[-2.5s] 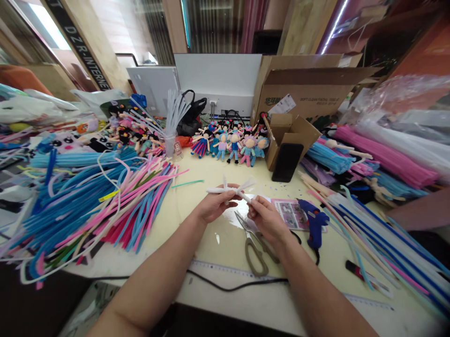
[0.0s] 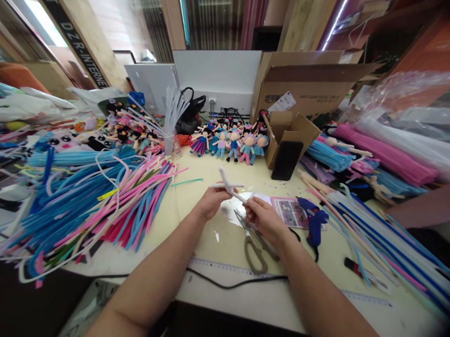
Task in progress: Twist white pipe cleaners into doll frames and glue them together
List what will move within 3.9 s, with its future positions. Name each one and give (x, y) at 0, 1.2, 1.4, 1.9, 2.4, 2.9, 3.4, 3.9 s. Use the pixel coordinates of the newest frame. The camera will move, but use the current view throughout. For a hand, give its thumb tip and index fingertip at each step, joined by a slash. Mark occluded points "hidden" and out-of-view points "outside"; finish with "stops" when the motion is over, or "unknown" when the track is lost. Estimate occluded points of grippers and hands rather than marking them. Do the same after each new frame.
white pipe cleaner doll frame: (231, 190) (236, 188) (235, 189) (235, 188) (240, 185) (234, 193) (230, 191) (229, 190)
left hand: (233, 197)/(234, 191) (234, 187)/(235, 185) (233, 187)/(235, 184) (233, 189)/(236, 184) (232, 182)/(230, 195) (235, 189)/(237, 198) (233, 196)/(234, 193) (232, 200)/(235, 196)
right hand: (246, 200)/(246, 208) (254, 199)/(254, 204) (252, 197)/(252, 204) (250, 198)/(253, 204) (263, 192)/(265, 200) (254, 199)/(250, 202) (249, 200)/(249, 205) (248, 200)/(251, 207)

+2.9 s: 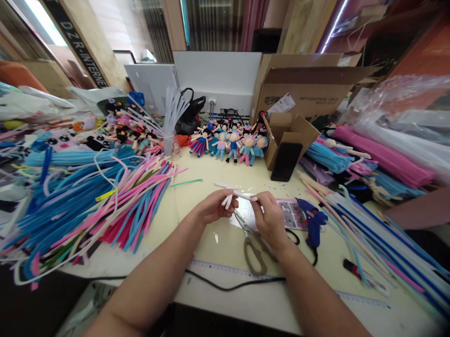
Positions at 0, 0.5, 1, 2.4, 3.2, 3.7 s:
white pipe cleaner doll frame: (234, 194) (229, 192) (229, 191) (236, 184) stops
left hand: (235, 190)/(237, 199) (232, 197)/(233, 194) (232, 201)/(234, 197) (235, 199)/(240, 180) (233, 190)/(233, 184) (235, 190)/(237, 188)

